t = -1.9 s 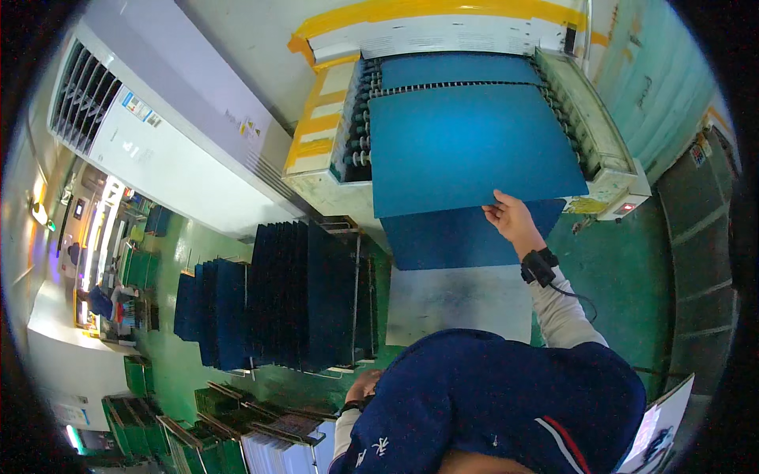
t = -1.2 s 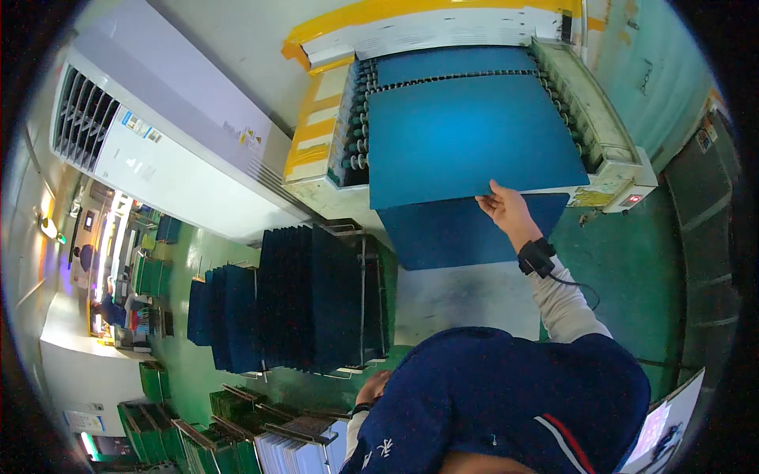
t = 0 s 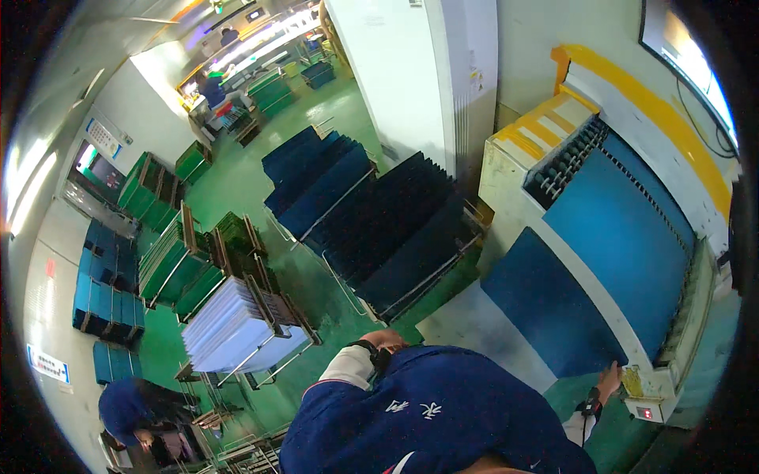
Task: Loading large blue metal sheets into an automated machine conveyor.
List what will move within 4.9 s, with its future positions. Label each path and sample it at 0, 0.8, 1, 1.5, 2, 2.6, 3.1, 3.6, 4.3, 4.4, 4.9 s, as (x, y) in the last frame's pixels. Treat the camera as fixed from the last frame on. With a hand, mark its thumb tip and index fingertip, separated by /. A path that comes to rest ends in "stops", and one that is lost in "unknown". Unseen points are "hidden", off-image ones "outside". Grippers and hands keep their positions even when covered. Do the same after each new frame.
large blue metal sheet: (551, 308) (551, 319) (547, 311) (535, 314) (500, 319) (490, 321) (495, 316) stops
left hand: (407, 344)/(404, 348) (406, 337)/(407, 341) (406, 338)/(407, 342) (401, 343)/(397, 346) (398, 347)/(395, 351) stops
right hand: (615, 363)/(613, 365) (602, 386)/(610, 383) (602, 380)/(604, 379) (569, 366)/(576, 368) (529, 344)/(542, 335) (524, 348)/(535, 342) (530, 344)/(541, 339) (530, 343)/(542, 337) (532, 340)/(546, 333) stops

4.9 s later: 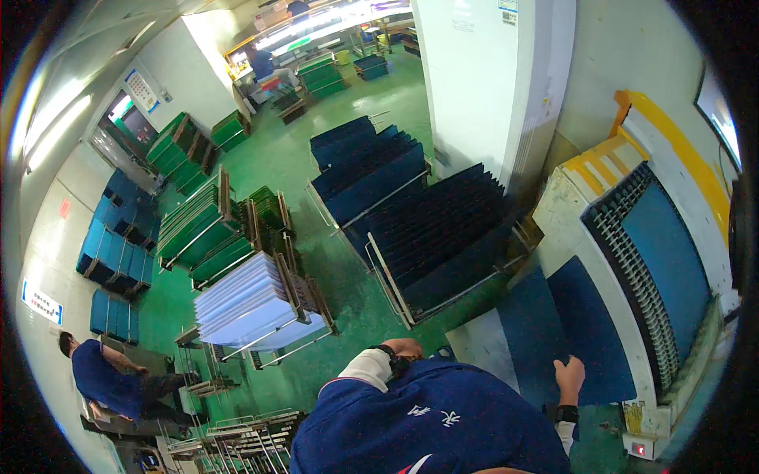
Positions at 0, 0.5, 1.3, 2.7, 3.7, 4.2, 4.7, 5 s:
large blue metal sheet: (534, 334) (534, 333) (535, 334) (536, 334) (607, 327) (665, 325) (665, 319) (666, 316)
right hand: (558, 363)/(570, 358) (558, 363)/(569, 360) (558, 362)/(569, 360) (559, 361)/(568, 359) (612, 397)/(616, 392) (624, 393)/(625, 388) (622, 352)/(620, 352) (621, 340)/(619, 339)

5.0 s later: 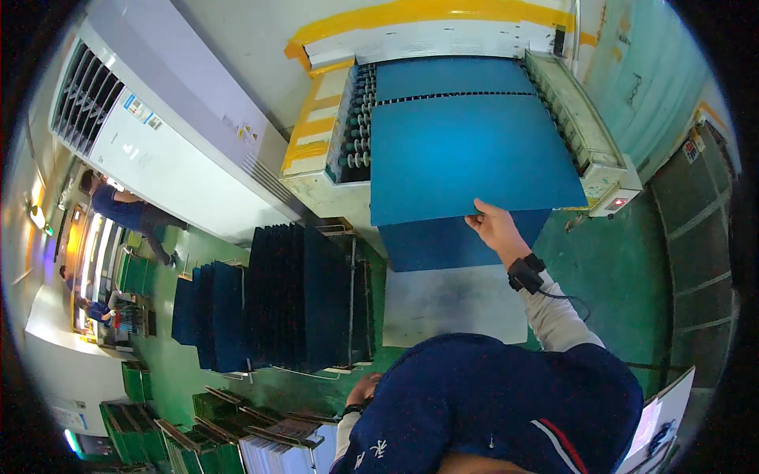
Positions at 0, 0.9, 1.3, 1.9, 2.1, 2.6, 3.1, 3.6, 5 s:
large blue metal sheet: (472, 154) (469, 143) (466, 139) (454, 136) (394, 173) stops
large blue metal sheet: (445, 245) (445, 245) (445, 245) (445, 245) (445, 245) (445, 245) (445, 245) (445, 245) (443, 271)
left hand: (385, 383)/(384, 378) (382, 379)/(385, 377) (384, 379)/(385, 377) (385, 380)/(389, 378) (389, 377)/(393, 377) (394, 368)/(398, 367) (392, 373)/(395, 372) stops
right hand: (478, 200)/(477, 201) (468, 193)/(464, 197) (467, 189)/(463, 194) (465, 182)/(458, 190) (457, 208)/(457, 195) (477, 207)/(473, 192) (478, 203)/(473, 189) (479, 197)/(476, 190) (471, 252)/(468, 237)

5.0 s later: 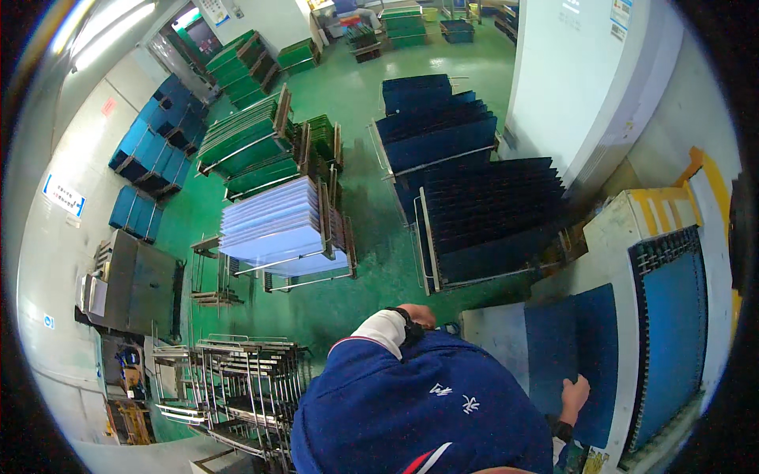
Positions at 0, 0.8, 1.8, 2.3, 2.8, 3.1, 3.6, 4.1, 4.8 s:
large blue metal sheet: (551, 361) (551, 361) (549, 360) (547, 364) (544, 364) (542, 365) (601, 373) (632, 374) (628, 375)
left hand: (431, 327)/(431, 328) (430, 327)/(430, 328) (429, 326)/(429, 327) (428, 330)/(429, 329) (429, 327)/(428, 327) (423, 329)/(424, 328) (425, 322)/(429, 325) (452, 297)/(449, 300) outside
right hand: (566, 383)/(578, 377) (569, 378)/(583, 374) (566, 379)/(579, 375) (564, 381)/(577, 376) (560, 381)/(570, 380) (552, 385)/(561, 384) (593, 431)/(597, 430) (591, 443)/(595, 437) (592, 428)/(587, 428)

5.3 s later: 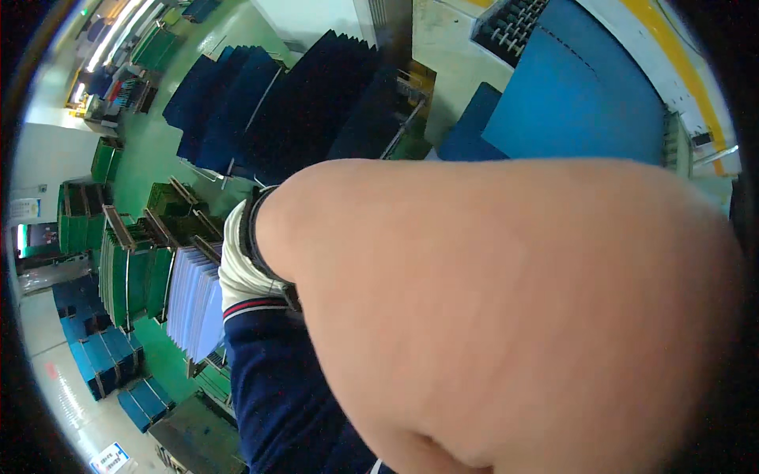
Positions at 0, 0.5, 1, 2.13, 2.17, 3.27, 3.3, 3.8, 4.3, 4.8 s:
large blue metal sheet: (575, 118) (584, 92) (638, 77) (699, 96) (699, 95) (623, 100) (622, 101) (610, 110) (607, 106) (602, 106)
left hand: outside (624, 414)/(622, 391) (665, 288)/(645, 290) (565, 56)/(576, 76) (584, 74)/(593, 98) outside/(629, 457) outside/(626, 461) outside outside outside/(581, 470)
right hand: (602, 211)/(594, 208) (597, 209)/(593, 209) (594, 207)/(591, 206) (594, 204)/(591, 202) (594, 204)/(591, 202) (602, 192)/(596, 187) (603, 192)/(597, 187) (603, 185)/(598, 182) (603, 180)/(599, 179) (601, 179)/(593, 173)

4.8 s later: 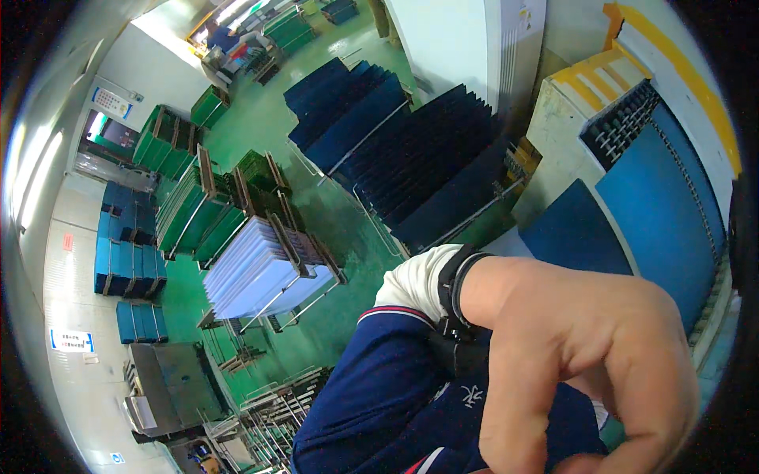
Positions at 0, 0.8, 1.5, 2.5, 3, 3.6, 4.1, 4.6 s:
large blue metal sheet: (658, 219) (694, 226) stops
left hand: (525, 469)/(584, 451) (536, 470)/(587, 451) (538, 466)/(588, 450) (534, 473)/(583, 457) (584, 234)/(573, 213) (572, 207)/(553, 188) (571, 193)/(561, 182) (564, 170)/(558, 160)
right hand: (652, 294)/(646, 287) (648, 299)/(647, 289) (645, 300)/(644, 290) (645, 303)/(643, 294) (644, 299)/(642, 290) (643, 296)/(641, 287) (644, 296)/(641, 287) (630, 288)/(635, 281)

